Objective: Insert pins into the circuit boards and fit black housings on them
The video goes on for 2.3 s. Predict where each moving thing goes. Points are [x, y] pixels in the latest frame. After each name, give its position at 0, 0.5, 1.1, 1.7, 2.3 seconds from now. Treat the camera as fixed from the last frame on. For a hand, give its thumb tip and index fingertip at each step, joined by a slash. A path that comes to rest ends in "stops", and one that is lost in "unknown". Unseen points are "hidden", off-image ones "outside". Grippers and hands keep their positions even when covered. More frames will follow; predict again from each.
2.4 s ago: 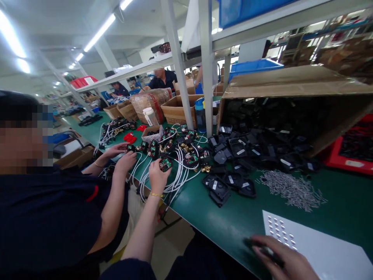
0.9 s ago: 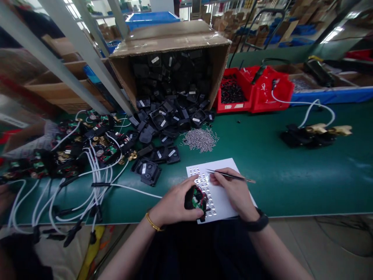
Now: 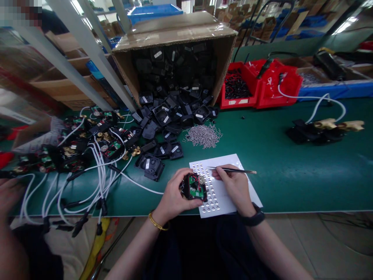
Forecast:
green circuit board in black casing with white cable: [194, 187] [194, 189] [190, 176] stops
black tweezers: [233, 170] [233, 170] [221, 177] stops
left hand: [205, 204]/[196, 175] [203, 203]/[196, 174] [198, 191]/[183, 165] stops
right hand: [217, 167]/[216, 169] [216, 168]/[216, 170] [213, 174]/[213, 174] [211, 175]/[212, 175] [210, 176]/[211, 175]

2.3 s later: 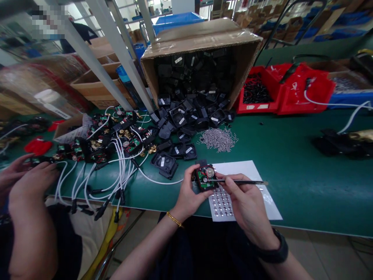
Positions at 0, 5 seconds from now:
black tweezers: [239, 182] outside
right hand: [227, 178]/[228, 179] outside

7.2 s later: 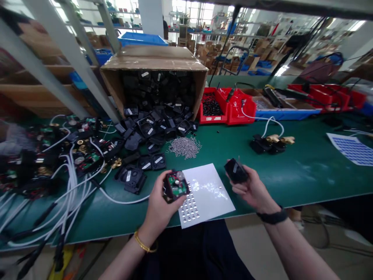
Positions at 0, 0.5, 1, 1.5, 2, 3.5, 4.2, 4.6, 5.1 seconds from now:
green circuit board in black casing with white cable: [177, 184] [189, 188] [175, 184] [176, 186] [178, 186] stops
black tweezers: [243, 166] [229, 173] [213, 179] [196, 187] [198, 189] [208, 180] [204, 177] [207, 184] [207, 188]
black plastic housing cover: [235, 171] [210, 177] [178, 185] [177, 187] [181, 187] [196, 174] stops
left hand: [184, 193]/[172, 172] [195, 202]/[188, 175] [186, 201]/[175, 173] [174, 172]/[181, 174] [183, 188]/[186, 173] [190, 201]/[179, 173] stops

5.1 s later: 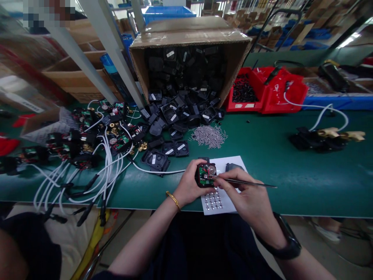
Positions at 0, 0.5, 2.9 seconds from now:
green circuit board in black casing with white cable: [206, 175] [206, 174] [195, 174]
black tweezers: [242, 182] [253, 182] [219, 174]
black plastic housing cover: [233, 168] [233, 168] [203, 175]
left hand: [218, 191]/[207, 164] [217, 192]/[205, 163] [207, 192]/[198, 163]
right hand: [220, 179]/[219, 180] [226, 177]/[224, 177] [205, 181]/[204, 173]

